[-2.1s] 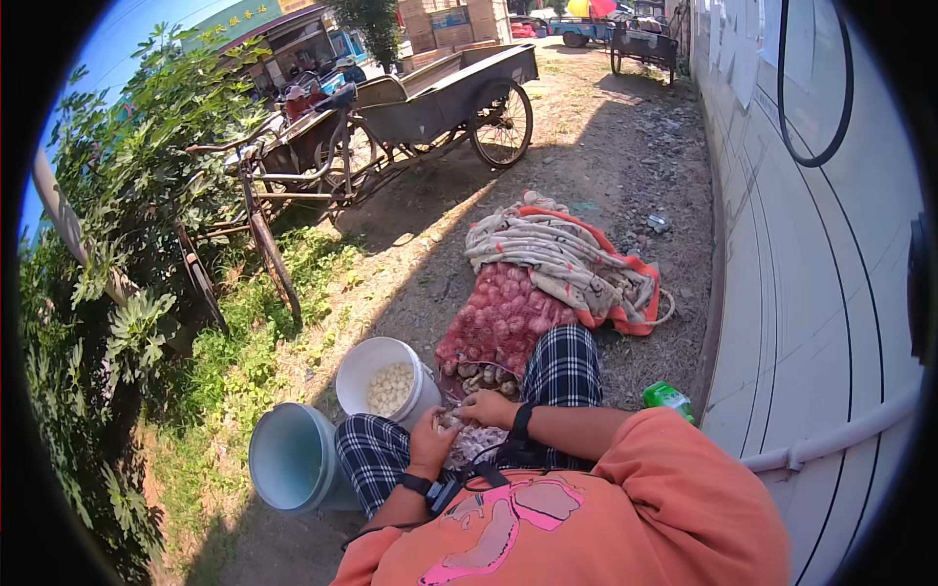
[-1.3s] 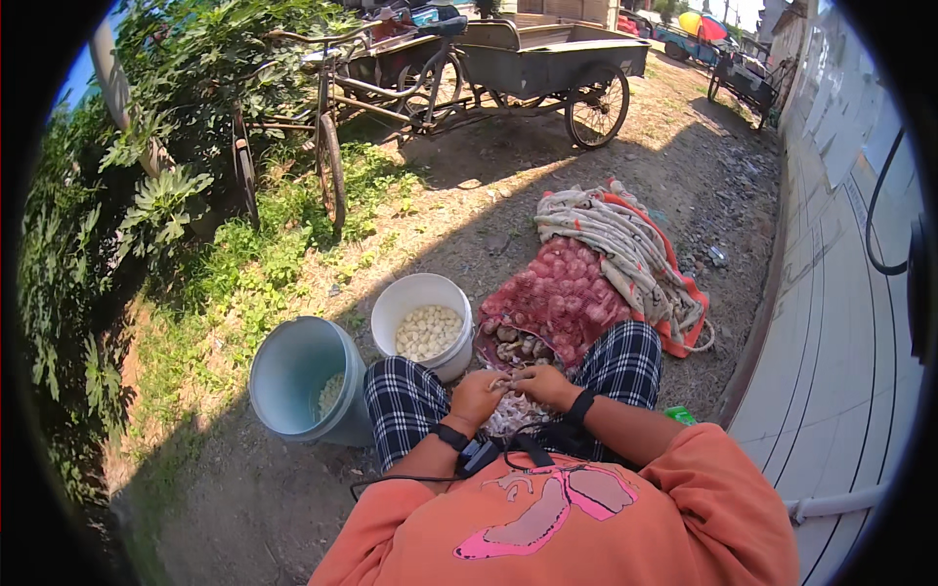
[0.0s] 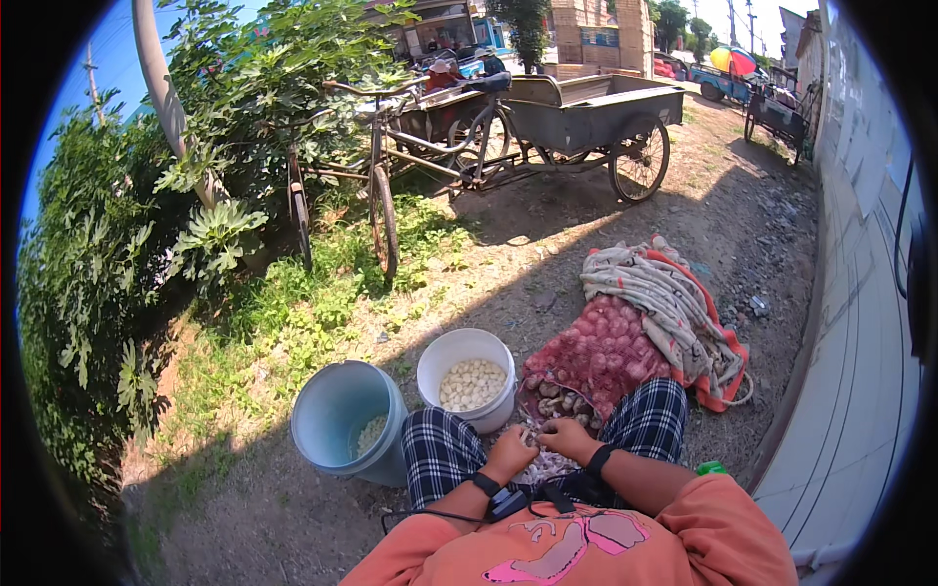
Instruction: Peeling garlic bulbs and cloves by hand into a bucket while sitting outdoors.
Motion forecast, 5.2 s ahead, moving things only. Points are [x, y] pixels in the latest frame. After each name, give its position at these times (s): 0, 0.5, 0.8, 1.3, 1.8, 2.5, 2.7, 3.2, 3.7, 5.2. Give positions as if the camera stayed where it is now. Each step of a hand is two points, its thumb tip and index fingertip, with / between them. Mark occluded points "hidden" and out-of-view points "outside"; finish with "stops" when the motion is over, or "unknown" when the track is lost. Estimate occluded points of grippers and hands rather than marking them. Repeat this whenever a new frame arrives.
garlic bulb with loose skin: [529, 437] [533, 440] [529, 435] [528, 431] [530, 434] [533, 435] [532, 437] [532, 436] [530, 435] [455, 422]
left hand: [537, 442]/[526, 433] [541, 444]/[534, 443] [533, 431]/[530, 426] [532, 434]/[525, 425] [532, 438]/[529, 429] [535, 433]/[542, 429] [534, 435]/[537, 432] [538, 448]/[543, 438] [540, 444]/[531, 434] [455, 393]/[452, 373]
right hand: [539, 437]/[541, 436] [545, 438]/[547, 440] [548, 433]/[548, 435] [544, 427]/[541, 423] [547, 432]/[545, 435] [545, 429]/[543, 434] [542, 432]/[541, 436] [544, 430]/[542, 436] [551, 415]/[545, 425] [551, 423]/[550, 424]

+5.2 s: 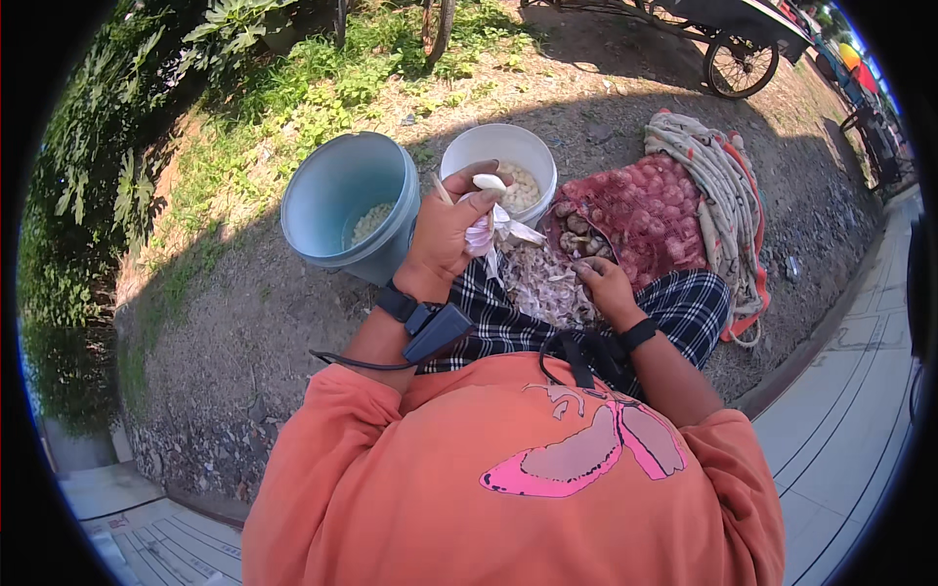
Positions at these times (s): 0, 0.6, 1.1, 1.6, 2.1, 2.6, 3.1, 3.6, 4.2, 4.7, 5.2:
garlic bulb with loose skin: [482, 231] [362, 239] [440, 277] [552, 268] [546, 266] [551, 279] [562, 264] [561, 265] [558, 272] [551, 277] [535, 275]
left hand: [494, 194]/[496, 167] [351, 216]/[338, 204] [452, 246]/[448, 215] [543, 256]/[552, 266] [554, 268]/[559, 261] [563, 298]/[562, 260] [576, 289]/[576, 249] [568, 274]/[571, 249] [566, 285]/[565, 262] [553, 250]/[563, 255] [544, 260]/[548, 252]
right hand: [579, 267]/[575, 268] [570, 278]/[564, 282] [568, 273]/[566, 275] [567, 274]/[562, 269] [558, 261]/[557, 259] [544, 282]/[551, 278] [562, 265]/[564, 263] [573, 259]/[579, 256] [577, 265]/[574, 256] [574, 259]/[571, 260] [617, 233]/[600, 239]

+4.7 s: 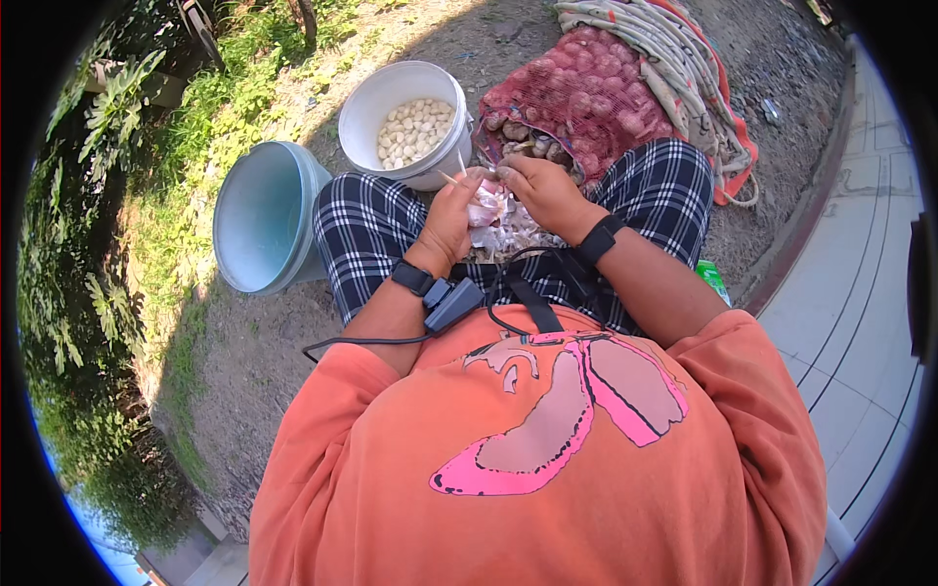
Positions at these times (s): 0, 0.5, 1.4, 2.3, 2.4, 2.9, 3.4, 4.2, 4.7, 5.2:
garlic bulb with loose skin: [487, 204] [471, 207] [482, 193] [482, 189] [489, 188] [485, 192] [483, 186] [469, 208] [286, 215] [357, 124]
peeled garlic clove: hidden [539, 142] [490, 187] [495, 185] [496, 185] [499, 183] [497, 176] [475, 163] [257, 184] hidden
left hand: [477, 173]/[493, 174] [474, 187]/[477, 176] [493, 199]/[490, 176] [498, 201]/[493, 166] [501, 205]/[492, 167] [499, 198]/[498, 170] [495, 188]/[500, 172] [460, 161]/[485, 159] [256, 198]/[274, 180] [334, 100]/[354, 103]
right hand: [505, 175]/[506, 176] [547, 127]/[530, 141] [505, 195]/[502, 189] [508, 188]/[506, 178] [505, 191]/[503, 184] [524, 160]/[515, 169] [515, 168]/[513, 168] [524, 166]/[522, 172] [522, 174]/[518, 182] [524, 181]/[517, 186]

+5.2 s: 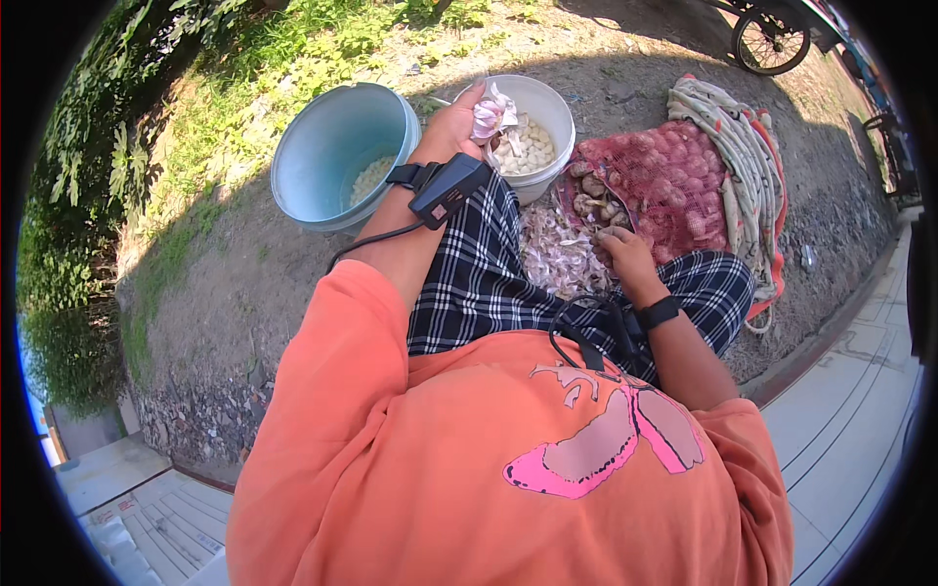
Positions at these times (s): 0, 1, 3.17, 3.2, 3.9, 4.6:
garlic bulb with loose skin: [492, 116] [576, 229] [559, 234] [560, 233] [574, 238] [567, 247]
left hand: [484, 84]/[499, 96] [581, 246]/[587, 213] [569, 241]/[570, 222] [566, 238]/[568, 222] [583, 237]/[581, 241] [583, 237]/[587, 240]
right hand: [604, 237]/[594, 239] [589, 233]/[589, 220] [589, 227]/[582, 228] [596, 222]/[588, 222] stops

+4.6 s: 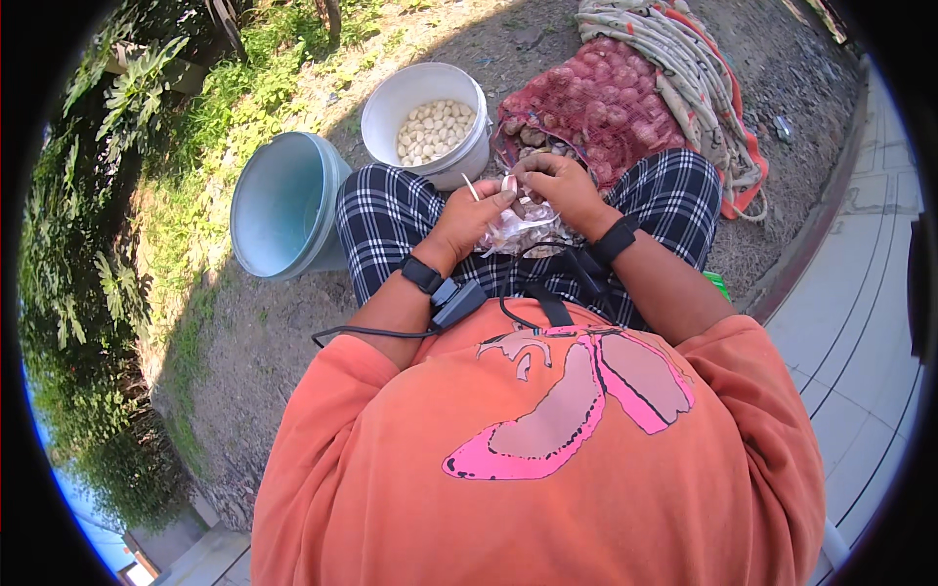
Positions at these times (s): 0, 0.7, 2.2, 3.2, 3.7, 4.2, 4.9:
garlic bulb with loose skin: [500, 208] [498, 203] [486, 213] [490, 199] [484, 188] [499, 205] [498, 216]
slender garlic clove: [509, 185] [508, 193] [489, 179] [509, 192] [503, 173] [512, 198] [479, 169]
left hand: [510, 193]/[519, 193] [513, 209]/[508, 195] [494, 181]/[501, 175] [503, 202]/[504, 188] [502, 186]/[504, 174] [513, 203]/[517, 194] [476, 182]/[486, 171]
right hand: [522, 179]/[515, 177] [521, 190]/[521, 185] [542, 164]/[539, 164] [524, 183]/[526, 185] [527, 160]/[521, 161] [518, 189]/[517, 189] [516, 193]/[519, 191]

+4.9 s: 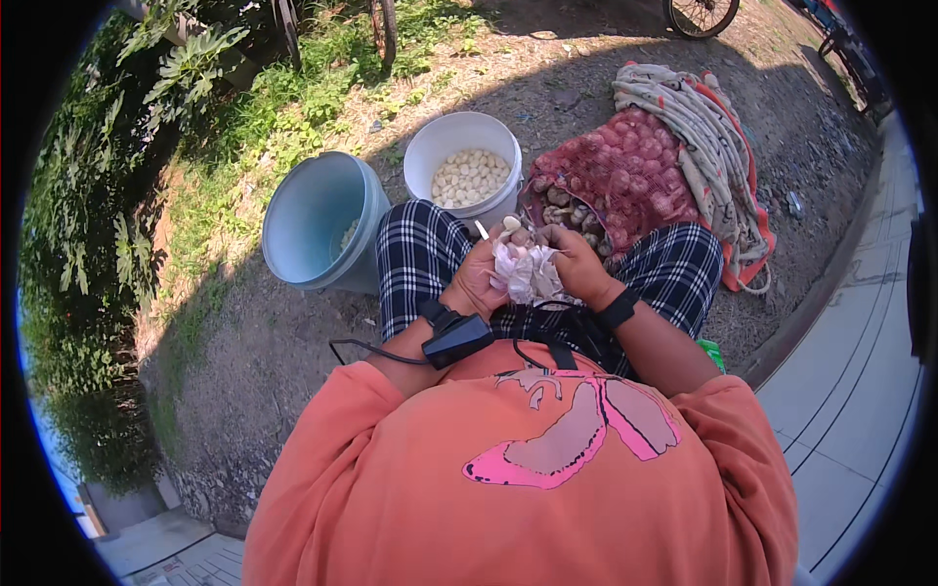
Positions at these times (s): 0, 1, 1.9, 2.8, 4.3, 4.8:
garlic bulb with loose skin: [522, 268] [410, 249] [350, 215] [462, 252] [486, 251] [497, 245]
slender garlic clove: [511, 224] [383, 211] hidden hidden hidden hidden
left hand: [507, 236]/[517, 226] [368, 216]/[388, 212] [322, 203]/[339, 198] [456, 215]/[470, 213] [495, 226]/[503, 223] [505, 223]/[514, 220]
right hand: [539, 250]/[541, 248] [546, 254]/[546, 254] [561, 225]/[555, 223] [706, 284]/[705, 282] unknown

